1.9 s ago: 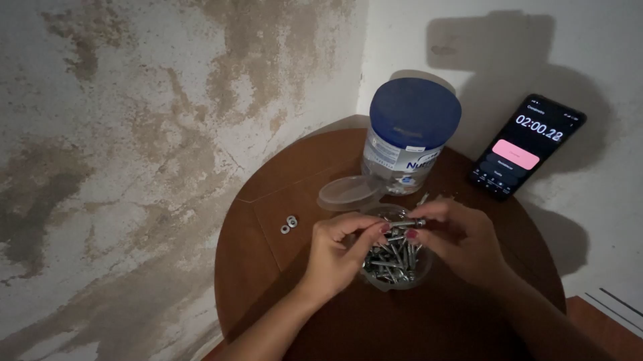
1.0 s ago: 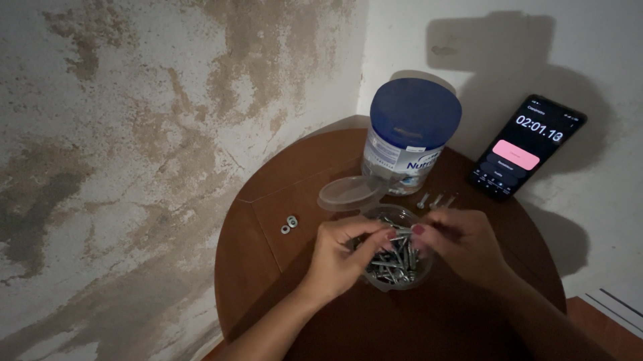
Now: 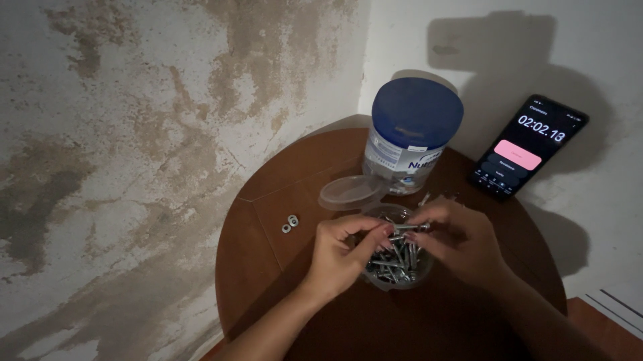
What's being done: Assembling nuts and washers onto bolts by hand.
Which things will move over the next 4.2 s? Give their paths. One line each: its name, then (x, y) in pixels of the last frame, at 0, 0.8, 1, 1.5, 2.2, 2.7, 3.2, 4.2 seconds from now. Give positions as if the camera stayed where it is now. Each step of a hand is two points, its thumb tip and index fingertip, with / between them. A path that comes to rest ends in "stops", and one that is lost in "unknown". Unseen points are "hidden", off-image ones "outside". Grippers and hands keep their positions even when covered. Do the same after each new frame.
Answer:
right hand: (413, 238)/(412, 222) (418, 231)/(409, 220) (419, 230)/(415, 236) (415, 234)/(411, 228) (415, 235)/(408, 222) (414, 237)/(410, 216) (419, 230)/(410, 225) (409, 237)/(406, 216)

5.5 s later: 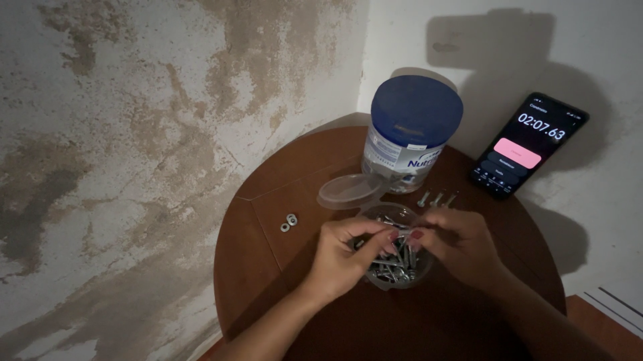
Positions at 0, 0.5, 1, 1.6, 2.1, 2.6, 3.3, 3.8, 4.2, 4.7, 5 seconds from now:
right hand: (414, 234)/(414, 239) (410, 238)/(407, 219) (413, 237)/(408, 223) (417, 231)/(416, 225) (412, 235)/(406, 221) (410, 236)/(407, 218) (410, 238)/(407, 217) (409, 239)/(407, 214) (412, 236)/(411, 238) (407, 242)/(406, 223) (410, 238)/(407, 228)

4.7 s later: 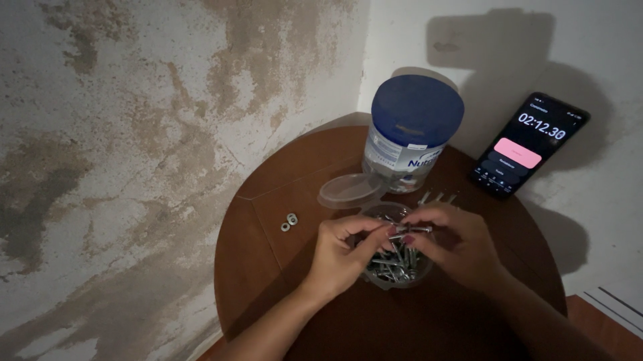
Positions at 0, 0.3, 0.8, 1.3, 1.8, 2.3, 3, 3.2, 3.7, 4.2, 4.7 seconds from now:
silver bolt: (413, 230) (412, 229) (406, 232) (412, 231) (413, 229) (407, 234) (406, 230) (409, 225) (397, 230) (398, 229) (398, 225)
left hand: (391, 230)/(396, 233) (392, 230)/(397, 233) (398, 234)/(400, 243) (394, 232)/(396, 235) (394, 232)/(398, 235) (396, 236)/(401, 238) (394, 235)/(399, 234) (391, 231)/(396, 223) (400, 242)/(398, 220) (405, 238)/(401, 219) (401, 234)/(397, 215)
right hand: (407, 241)/(406, 222) (410, 236)/(407, 227) (409, 234)/(408, 241) (406, 242)/(404, 224) (405, 242)/(406, 222) (410, 238)/(407, 235) (420, 223)/(412, 239) (426, 214)/(420, 241) (418, 228)/(409, 237) (425, 222)/(414, 238) (422, 230)/(414, 213)

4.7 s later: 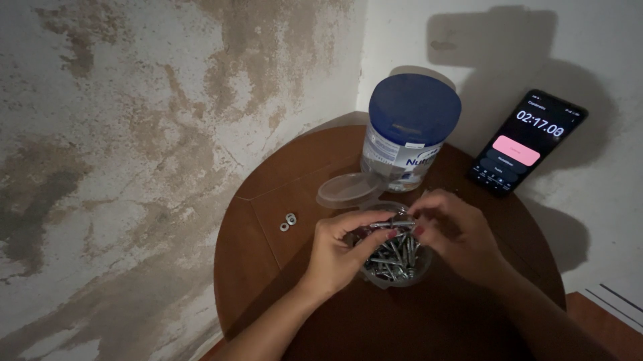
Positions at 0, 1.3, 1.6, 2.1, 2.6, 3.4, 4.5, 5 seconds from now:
small silver nut: (392, 224) (402, 229) stops
left hand: (399, 233)/(395, 214) (402, 242)/(401, 225) (403, 247)/(405, 225) (400, 243)/(399, 221) stops
right hand: (420, 229)/(413, 212) (411, 231)/(412, 230) (414, 233)/(413, 249) (412, 232)/(406, 234) (409, 231)/(406, 233) (409, 234)/(405, 235) (411, 232)/(409, 234) (412, 232)/(411, 248)

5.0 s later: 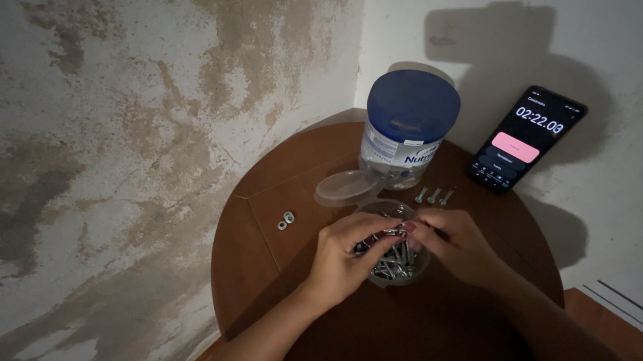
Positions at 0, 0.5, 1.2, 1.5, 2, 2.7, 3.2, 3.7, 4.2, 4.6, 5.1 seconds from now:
silver bolt: (399, 231) (404, 230) (403, 229) (414, 225) (410, 225) (413, 224) (401, 231) (417, 198) (461, 179) (466, 184) (459, 203)
small silver nut: (401, 230) (402, 230) (401, 228) (399, 227) (400, 226) (392, 222) (388, 221) (314, 170) hidden hidden hidden
left hand: (399, 241)/(400, 221) (401, 243)/(402, 223) (401, 240)/(403, 221) (398, 238)/(397, 217) (398, 239)/(398, 218) (395, 232)/(388, 219) (395, 230)/(388, 218) (324, 178)/(313, 168) (293, 191)/(300, 185) (282, 205)/(290, 207) (284, 207)/(286, 207)
right hand: (411, 230)/(410, 247) (418, 225)/(418, 248) (413, 226)/(414, 244) (411, 230)/(408, 225) (413, 228)/(411, 231) (407, 227)/(404, 214) (408, 229)/(407, 225) (431, 198)/(430, 187) (483, 161)/(486, 153) (485, 179)/(473, 175) (469, 199)/(466, 191)

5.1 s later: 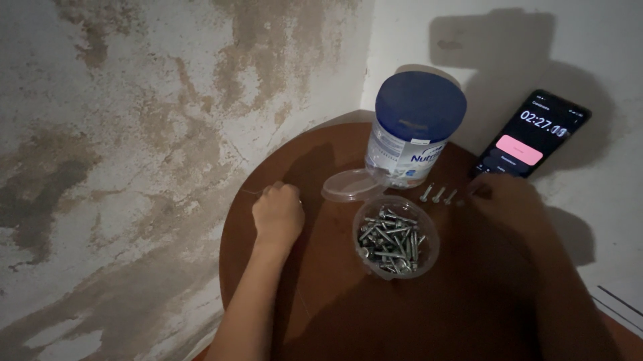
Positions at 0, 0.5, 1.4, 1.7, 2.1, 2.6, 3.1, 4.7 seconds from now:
left hand: (290, 204)/(292, 203) (322, 188)/(316, 167) (369, 197)/(370, 191) (384, 205)/(385, 197) (392, 216)/(395, 207) (396, 224)/(402, 212) (382, 209)/(387, 183) (150, 290)/(132, 283)
right hand: (473, 199)/(470, 191) (471, 202)/(468, 194) (402, 233)/(403, 218) (402, 233)/(398, 224) (394, 233)/(397, 218) (408, 227)/(412, 205) (418, 215)/(412, 205) (412, 218)/(412, 202)

